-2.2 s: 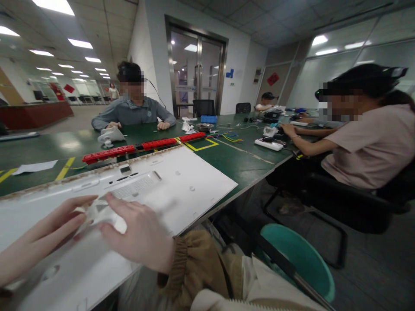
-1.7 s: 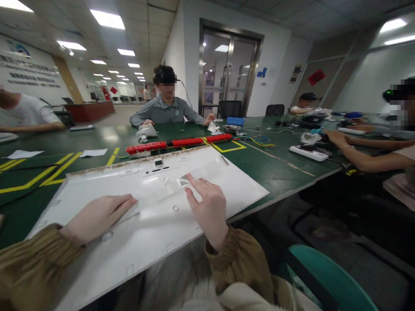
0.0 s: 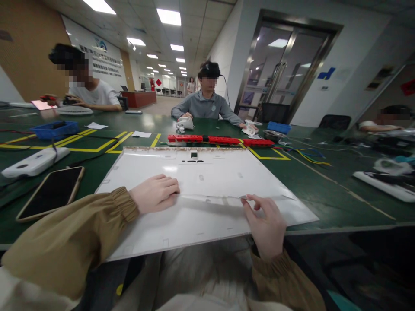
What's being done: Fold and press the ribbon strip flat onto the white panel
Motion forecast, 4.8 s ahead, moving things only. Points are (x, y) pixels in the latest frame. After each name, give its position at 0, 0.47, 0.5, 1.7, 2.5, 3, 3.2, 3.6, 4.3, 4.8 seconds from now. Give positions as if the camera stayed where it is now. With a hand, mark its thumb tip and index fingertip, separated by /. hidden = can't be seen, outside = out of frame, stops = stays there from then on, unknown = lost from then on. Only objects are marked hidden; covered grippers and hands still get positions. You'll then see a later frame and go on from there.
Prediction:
flat gray ribbon cable: (224, 200) (222, 192) (222, 192) (196, 180) (196, 178) (196, 177) (196, 176) (197, 176) (189, 179) (190, 180)
left hand: (175, 195)/(178, 195) (179, 194)/(182, 187) (179, 194)/(181, 187) (157, 174)/(154, 175) (156, 175)/(149, 174) (153, 173)/(147, 177) (153, 171)/(147, 175) (162, 178)/(171, 168) (166, 183)/(164, 178) (166, 185)/(173, 173)
right hand: (246, 201)/(248, 197) (248, 197)/(248, 196) (248, 196)/(248, 196) (216, 188)/(213, 178) (218, 186)/(218, 179) (221, 183)/(223, 185) (220, 182)/(223, 185) (214, 180)/(206, 169) (201, 184)/(198, 177) (197, 189)/(195, 171)

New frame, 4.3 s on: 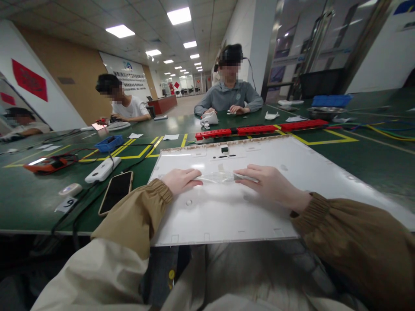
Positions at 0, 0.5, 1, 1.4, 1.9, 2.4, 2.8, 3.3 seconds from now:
flat gray ribbon cable: (225, 177) (226, 178) (225, 182) (226, 181) (227, 176) (226, 169) (224, 166) (222, 171)
left hand: (202, 183)/(198, 177) (203, 184)/(207, 172) (205, 187)/(209, 179) (202, 185)/(204, 175) (195, 182)/(188, 177) (184, 168)/(179, 165) (183, 162)/(176, 154) (186, 165)/(185, 167)
right hand: (240, 181)/(234, 174) (236, 186)/(231, 168) (234, 188)/(231, 183) (240, 187)/(239, 179) (250, 181)/(258, 180) (257, 174)/(263, 174) (256, 174)/(258, 170) (254, 179)/(254, 178)

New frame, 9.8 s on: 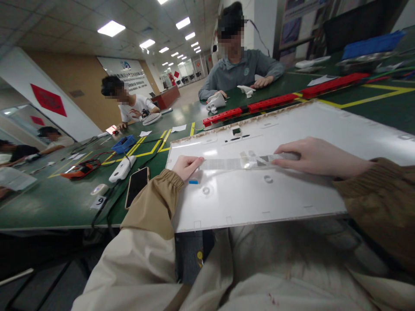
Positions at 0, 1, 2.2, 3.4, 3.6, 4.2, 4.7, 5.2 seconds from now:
flat gray ribbon cable: (239, 163) (244, 166) (246, 163) (254, 162) (255, 162) (263, 169) (267, 169) (268, 169)
left hand: (203, 158)/(192, 170) (204, 160)/(193, 170) (206, 162)/(193, 171) (204, 158)/(194, 172) (202, 157)/(195, 173) (214, 165)/(213, 168) (221, 170)/(228, 169) (220, 169)/(227, 169)
right hand: (274, 161)/(275, 159) (269, 163)/(273, 162) (281, 140)/(285, 139) (316, 170)/(321, 159) (323, 173)/(326, 155) (295, 169)/(294, 168) (298, 172)/(299, 177) (293, 180)/(286, 183)

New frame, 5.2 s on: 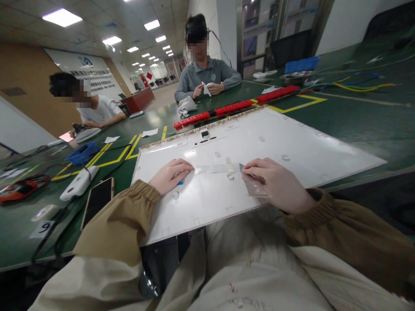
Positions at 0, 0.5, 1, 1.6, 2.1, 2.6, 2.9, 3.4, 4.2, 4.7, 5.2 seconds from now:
flat gray ribbon cable: (229, 168) (229, 168) (229, 167) (228, 168) (229, 168) (229, 169) (239, 171) (245, 170) (240, 172) stops
left hand: (188, 172)/(195, 171) (187, 171)/(194, 171) (187, 171)/(194, 171) (187, 171)/(194, 171) (188, 171)/(194, 171) (194, 172)/(201, 170) (231, 187)/(238, 177) (244, 186)/(252, 171) (242, 180)/(246, 160) (237, 181)/(243, 173) (241, 185)/(242, 176)
right hand: (248, 175)/(243, 178) (239, 203)/(241, 171) (240, 218)/(239, 174) (243, 213)/(239, 175) (239, 198)/(238, 174) unknown

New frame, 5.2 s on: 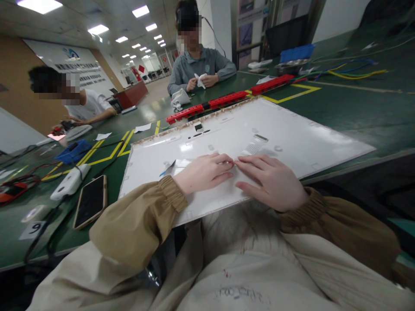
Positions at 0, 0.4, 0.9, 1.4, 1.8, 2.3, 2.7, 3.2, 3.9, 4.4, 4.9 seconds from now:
flat gray ribbon cable: (234, 163) (234, 164) (235, 165) (234, 164) (236, 163) (231, 160) (232, 162) (233, 162) (231, 165) (224, 163) (222, 162)
left hand: (233, 176)/(235, 168) (241, 214)/(238, 164) (243, 210)/(237, 168) (243, 211)/(237, 168) (243, 210)/(239, 170) (243, 212)/(238, 166) (242, 209)/(235, 162) (237, 198)/(236, 165) (234, 181)/(235, 170) (221, 163)/(221, 160) (212, 161)/(221, 160)
right hand: (237, 183)/(236, 163) (238, 202)/(236, 164) (242, 195)/(236, 169) (240, 196)/(236, 167) (242, 195)/(237, 170) (239, 195)/(236, 167) (241, 195)/(236, 166) (245, 193)/(236, 166) stops

